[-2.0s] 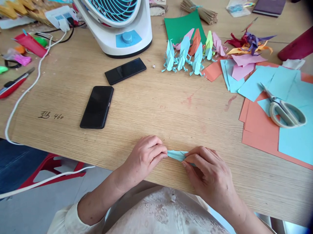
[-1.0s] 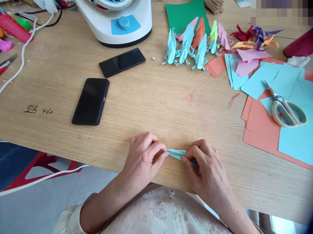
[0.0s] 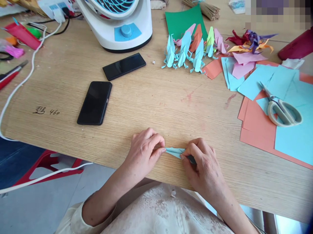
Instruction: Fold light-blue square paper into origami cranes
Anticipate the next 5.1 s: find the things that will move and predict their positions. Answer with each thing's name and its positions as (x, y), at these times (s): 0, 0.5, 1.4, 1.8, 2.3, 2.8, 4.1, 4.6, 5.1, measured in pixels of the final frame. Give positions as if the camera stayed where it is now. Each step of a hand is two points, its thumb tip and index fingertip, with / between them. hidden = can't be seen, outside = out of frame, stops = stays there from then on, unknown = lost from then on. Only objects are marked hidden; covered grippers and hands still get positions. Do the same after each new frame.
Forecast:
light-blue folded origami paper: (177, 153) (178, 153) (185, 154) (186, 154) (185, 152) (189, 155) (188, 155) (189, 155) (187, 156)
left hand: (161, 147)/(163, 148) (172, 150)/(168, 148) (169, 170)/(186, 159) (170, 171)/(186, 158) (177, 178)/(184, 158) (176, 175)/(186, 158) (179, 176)/(185, 157) stops
right hand: (185, 154)/(184, 159) (187, 154)/(184, 159) (199, 162)/(192, 162) (199, 162)/(189, 163) (197, 165)/(186, 162) (200, 176)/(189, 167) (197, 179)/(188, 165) (197, 175)/(190, 166) (196, 168)/(185, 157)

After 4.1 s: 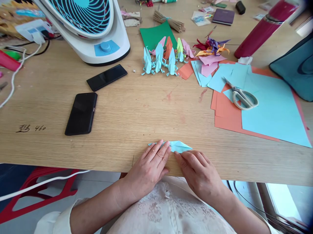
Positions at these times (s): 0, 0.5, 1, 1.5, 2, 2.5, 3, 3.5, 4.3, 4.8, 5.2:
light-blue folded origami paper: (174, 146) (174, 146) (172, 147) (172, 145) (166, 150) (165, 148) (162, 151) (163, 149) (160, 160) (159, 167) (159, 170)
left hand: (168, 167)/(171, 149) (168, 168)/(172, 150) (169, 168)/(170, 149) (168, 163)/(171, 150) (164, 151)/(164, 143) (163, 148)/(171, 130) (162, 151)/(152, 159) (164, 152)/(153, 157) (161, 152)/(149, 156) (162, 155)/(144, 159) (158, 154)/(141, 157)
right hand: (183, 165)/(174, 155) (182, 162)/(175, 155) (180, 155)/(169, 148) (175, 148)/(170, 147) (172, 149)/(170, 146) (166, 150)/(167, 152) (164, 161)/(166, 157) (162, 159)/(166, 158) (159, 167)/(167, 165) (158, 171)/(166, 169) (158, 172)/(166, 171)

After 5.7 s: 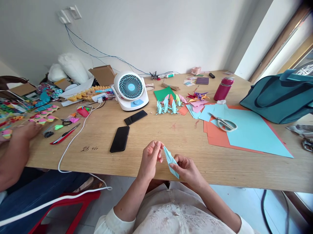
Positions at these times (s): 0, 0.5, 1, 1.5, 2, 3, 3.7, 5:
light-blue folded origami paper: (171, 161) (172, 162) (174, 154) (174, 153) (175, 153) (172, 152) (173, 150) (176, 151)
left hand: (162, 142)/(165, 149) (166, 143)/(165, 151) (172, 152)/(168, 158) (171, 152)/(170, 157) (171, 151)/(168, 157) (169, 150)/(168, 155) (171, 151)/(169, 155) (169, 152)/(169, 159)
right hand: (170, 163)/(176, 168) (170, 163)/(177, 168) (171, 156)/(177, 162) (172, 155)/(176, 160) (173, 154)/(178, 161) (175, 151)/(174, 159) (173, 150)/(174, 154) (180, 151)/(181, 154)

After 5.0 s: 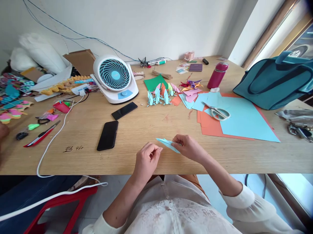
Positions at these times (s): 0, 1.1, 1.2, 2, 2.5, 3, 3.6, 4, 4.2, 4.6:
light-blue folded origami paper: (169, 144) (180, 159) (181, 159) (181, 164) (180, 166) (179, 166) (177, 165) (177, 165) (178, 165) (180, 166)
left hand: (161, 147)/(162, 153) (176, 179)/(180, 162) (176, 178)/(180, 162) (173, 177)/(181, 168) (172, 177)/(180, 172) (173, 178)/(179, 172) (174, 178)/(178, 175) (174, 179)/(180, 173) (174, 178)/(181, 173) (177, 173)/(181, 174)
right hand: (173, 144)/(174, 148) (196, 164)/(192, 163) (194, 164)/(189, 158) (190, 176)/(184, 168) (188, 176)/(184, 173) (187, 175)/(181, 174) (184, 170)/(184, 172) (184, 167)/(184, 172) (186, 167)/(185, 170) (190, 173)/(190, 174)

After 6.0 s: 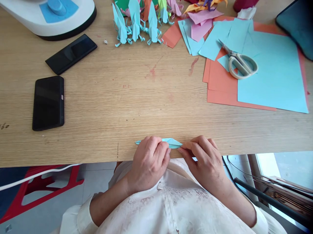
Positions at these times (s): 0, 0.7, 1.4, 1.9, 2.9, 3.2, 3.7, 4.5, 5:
left hand: (166, 149)/(168, 150) (167, 149)/(168, 150) (167, 147)/(166, 154) (167, 146)/(171, 145) (163, 148)/(173, 144) (162, 147)/(168, 144) (162, 147)/(171, 144) (169, 146)/(171, 144) (167, 147)/(171, 142)
right hand: (183, 147)/(185, 151) (188, 147)/(187, 151) (185, 145)/(187, 151) (189, 145)/(188, 150) (187, 156)/(180, 155) (188, 157)/(176, 153) (189, 157)/(175, 153) (193, 159)/(178, 154) (198, 153)/(188, 150)

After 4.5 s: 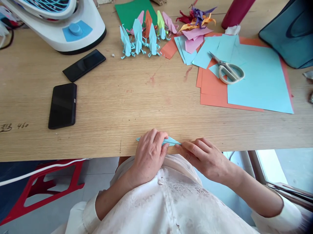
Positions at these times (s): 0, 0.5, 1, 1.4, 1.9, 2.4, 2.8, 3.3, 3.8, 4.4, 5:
light-blue folded origami paper: (169, 141) (167, 141) (164, 136) (164, 142) (168, 141) (165, 141) (164, 140) stops
left hand: (166, 142)/(168, 141) (164, 144)/(168, 139) (160, 143)/(166, 145) (154, 146)/(162, 146) (161, 147)/(166, 145) (158, 147)/(162, 146) (154, 145)/(158, 145) (152, 141)/(154, 144) (153, 141)/(154, 145) (151, 141)/(151, 144) (148, 141)/(149, 145)
right hand: (187, 154)/(174, 149) (192, 149)/(183, 146) (180, 143)/(171, 141) (175, 141)/(166, 136) (179, 146)/(172, 139) (172, 147)/(170, 148) (169, 145)/(169, 149) (168, 144)/(167, 147) (168, 144)/(169, 147) (166, 142)/(169, 145) (167, 141)/(167, 145)

